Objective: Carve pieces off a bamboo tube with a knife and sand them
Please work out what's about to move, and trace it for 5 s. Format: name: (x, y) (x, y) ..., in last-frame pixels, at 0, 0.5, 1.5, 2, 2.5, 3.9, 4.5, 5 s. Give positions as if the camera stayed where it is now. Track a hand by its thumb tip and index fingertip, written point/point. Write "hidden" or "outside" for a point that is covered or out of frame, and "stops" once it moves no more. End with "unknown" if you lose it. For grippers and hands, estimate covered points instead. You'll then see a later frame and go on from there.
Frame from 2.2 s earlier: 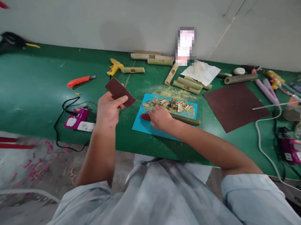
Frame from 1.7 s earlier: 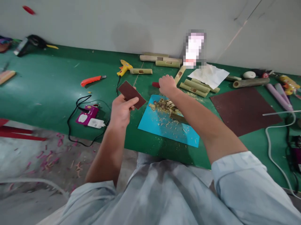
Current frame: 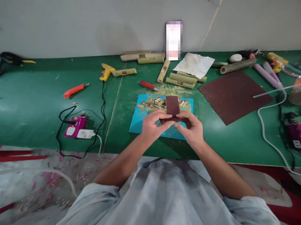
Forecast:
brown sandpaper strip: (173, 107) (171, 121) (177, 113) (179, 114) (176, 110) (181, 109) stops
left hand: (174, 122)/(172, 119) (165, 107)/(162, 106) (177, 128)/(179, 121) (176, 127)/(176, 118) (176, 114)/(172, 114) (181, 119)/(174, 127) (179, 121)/(171, 131) (178, 122)/(172, 128)
right hand: (174, 125)/(176, 117) (184, 124)/(179, 112) (192, 119)/(190, 115) (182, 128)/(183, 124) (181, 118)/(184, 121) (180, 118)/(183, 126) (180, 118)/(183, 129) (179, 121)/(183, 128)

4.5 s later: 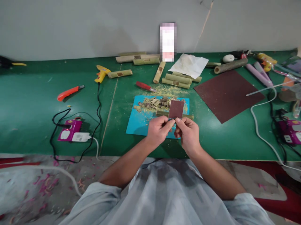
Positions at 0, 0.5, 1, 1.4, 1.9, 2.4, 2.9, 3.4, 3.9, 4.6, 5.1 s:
brown sandpaper strip: (176, 110) (176, 108) (176, 108) (175, 110) (174, 111) (176, 111) (175, 113) (180, 118) (177, 119) (185, 116) (178, 93)
small folded sandpaper piece: hidden hidden hidden hidden hidden hidden hidden hidden hidden (170, 121) (139, 112)
left hand: (175, 120)/(168, 130) (174, 122)/(169, 128) (172, 119)/(169, 126) (172, 120)/(165, 129) (171, 122)/(164, 130) (173, 122)/(170, 129) (169, 121)/(167, 134) (175, 120)/(169, 125) (173, 121)/(172, 124) (175, 120)/(171, 130) (146, 111)/(141, 117)
right hand: (176, 118)/(180, 128) (175, 121)/(179, 127) (175, 121)/(176, 127) (172, 123)/(177, 130) (175, 121)/(178, 128) (174, 121)/(178, 129) (174, 124)/(178, 131) (177, 121)/(176, 123) (177, 117)/(177, 126) (179, 116)/(182, 121) (170, 99)/(175, 103)

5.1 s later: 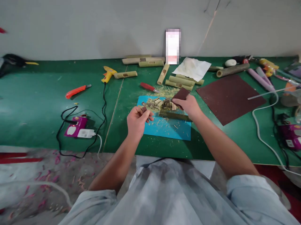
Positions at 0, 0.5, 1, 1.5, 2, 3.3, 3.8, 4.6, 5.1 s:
brown sandpaper strip: (181, 95) (130, 93) stops
small folded sandpaper piece: (143, 111) (132, 118) (151, 115) (148, 113) (147, 87) (154, 109) (156, 113) (166, 115) (167, 115)
green notched bamboo tube: (176, 116) (176, 116) (174, 115) (170, 113) (170, 112) (169, 117) (170, 119) stops
left hand: (150, 111)/(145, 116) (140, 116)/(134, 120) (157, 115)/(156, 113) (154, 110)/(155, 111) (153, 84)/(153, 82) (159, 109)/(160, 107) (161, 112)/(162, 111) (164, 116)/(166, 113) (164, 116)/(167, 112)
right hand: (173, 100)/(178, 104) (144, 80)/(149, 84) (179, 121)/(181, 113) (174, 118)/(175, 120) (174, 119)/(171, 115) (170, 124)/(173, 119) (171, 123)/(172, 121) (171, 123)/(173, 122) (172, 124)/(174, 123)

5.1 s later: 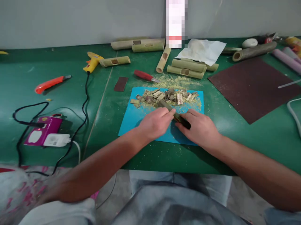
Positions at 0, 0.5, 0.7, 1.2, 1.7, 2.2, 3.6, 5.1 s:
small folded sandpaper piece: (171, 111) (162, 106) (173, 114) (170, 110) (166, 106) (174, 115) (165, 103) (165, 99)

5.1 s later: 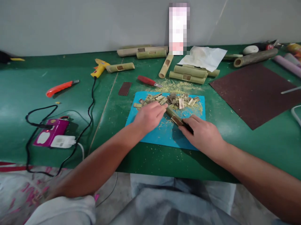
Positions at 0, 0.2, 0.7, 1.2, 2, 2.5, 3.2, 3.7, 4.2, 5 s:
small folded sandpaper piece: (167, 104) (165, 104) (167, 106) (157, 103) (151, 104) (154, 107) (154, 107) (156, 107) (157, 110) (159, 107)
left hand: (168, 113)/(170, 109) (168, 113)/(170, 108) (168, 114)/(170, 109) (160, 103)/(163, 100) (158, 102)/(162, 104) (160, 105)/(163, 103) (160, 105)/(164, 104) (161, 106)/(165, 106) (163, 107)/(167, 105) (163, 107)/(167, 104)

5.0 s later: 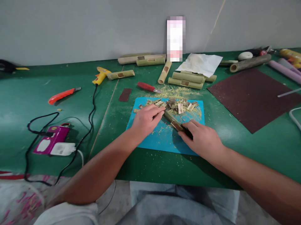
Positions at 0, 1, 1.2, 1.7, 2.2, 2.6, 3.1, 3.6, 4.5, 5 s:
small folded sandpaper piece: (159, 112) (166, 109) (169, 113) (166, 109) (169, 111) (172, 117) (169, 115) (165, 109) (170, 116) (174, 123)
left hand: (163, 111)/(166, 108) (167, 120)/(170, 114) (168, 121)/(171, 114) (166, 119)/(169, 114) (170, 122)/(172, 117) (171, 125)/(174, 119) (168, 122)/(170, 116) (166, 119)/(169, 114) (168, 121)/(171, 116) (172, 127)/(175, 121)

